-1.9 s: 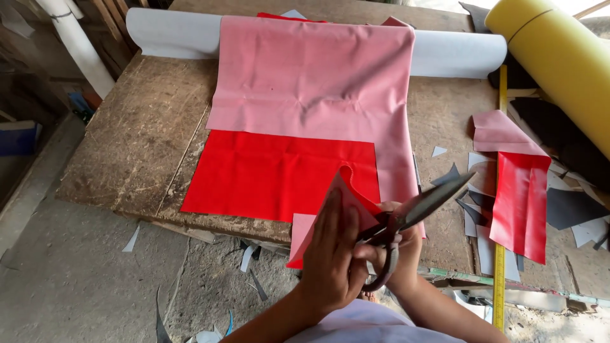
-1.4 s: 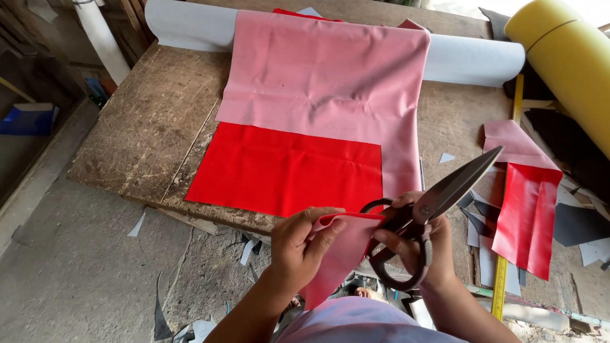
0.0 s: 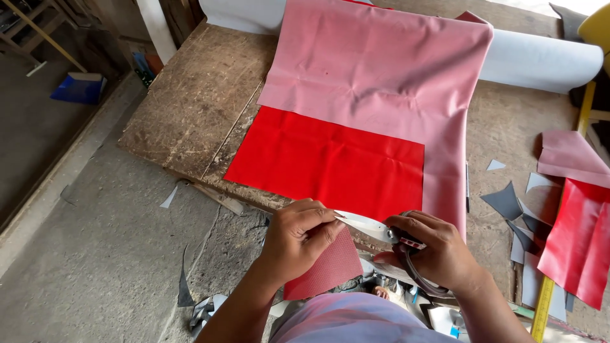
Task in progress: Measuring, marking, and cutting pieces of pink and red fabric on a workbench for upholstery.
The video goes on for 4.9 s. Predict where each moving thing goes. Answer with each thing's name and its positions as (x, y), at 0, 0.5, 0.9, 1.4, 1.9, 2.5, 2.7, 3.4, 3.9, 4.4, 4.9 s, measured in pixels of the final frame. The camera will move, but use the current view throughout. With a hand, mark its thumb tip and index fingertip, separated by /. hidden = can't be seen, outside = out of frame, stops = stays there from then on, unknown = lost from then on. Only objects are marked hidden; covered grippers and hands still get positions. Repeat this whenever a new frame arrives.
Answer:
large dark-handled scissors: (398, 238) (359, 206) (354, 255) (378, 212) (394, 186) (404, 200) (403, 200) (379, 219) (362, 244) (432, 304) outside
cut red fabric piece with pink backing: (329, 262) (329, 242) (323, 261) (279, 158) (365, 197) (342, 229) (343, 231) (311, 230) (303, 265) (360, 332) outside
left hand: (342, 224)/(338, 226) (306, 211)/(312, 199) (316, 265)/(318, 258) (269, 203)/(266, 185) (348, 212)/(337, 192) (336, 217)/(335, 208) (337, 216)/(312, 226) (292, 195)/(292, 189) (304, 231)/(309, 226) (380, 318)/(382, 309) outside
right hand: (378, 263)/(388, 226) (346, 227)/(347, 208) (339, 288)/(337, 273) unknown

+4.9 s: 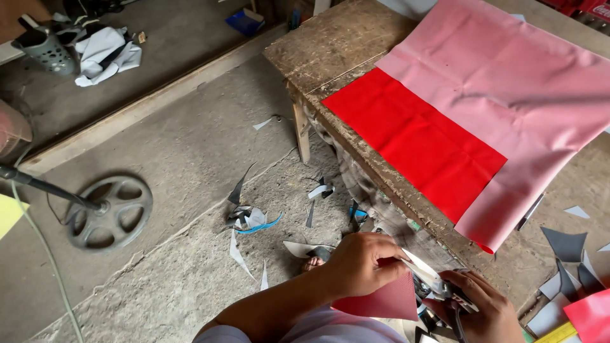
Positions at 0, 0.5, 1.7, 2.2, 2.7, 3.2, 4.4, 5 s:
large dark-handled scissors: (446, 289) (404, 265) (487, 249) outside outside outside outside (507, 119)
cut red fabric piece with pink backing: (383, 297) (358, 275) (428, 239) (591, 286) (587, 296) (578, 302) (598, 228) (441, 138)
large pink and red fabric sheet: (472, 114) (472, 114) (472, 114) (472, 114) (485, 83) outside (518, 39) (518, 39)
left hand: (409, 267)/(404, 263) (363, 239)/(366, 233) (370, 163)/(374, 160) (407, 191)/(422, 175) (470, 110)/(457, 113) outside (467, 175)/(464, 191) (373, 66)/(377, 77)
right hand: (430, 305)/(443, 278) (394, 276)/(397, 257) (468, 248)/(490, 238) outside (589, 284)/(609, 306) (516, 329)/outside (563, 226)/(597, 206) (495, 135)/(493, 119)

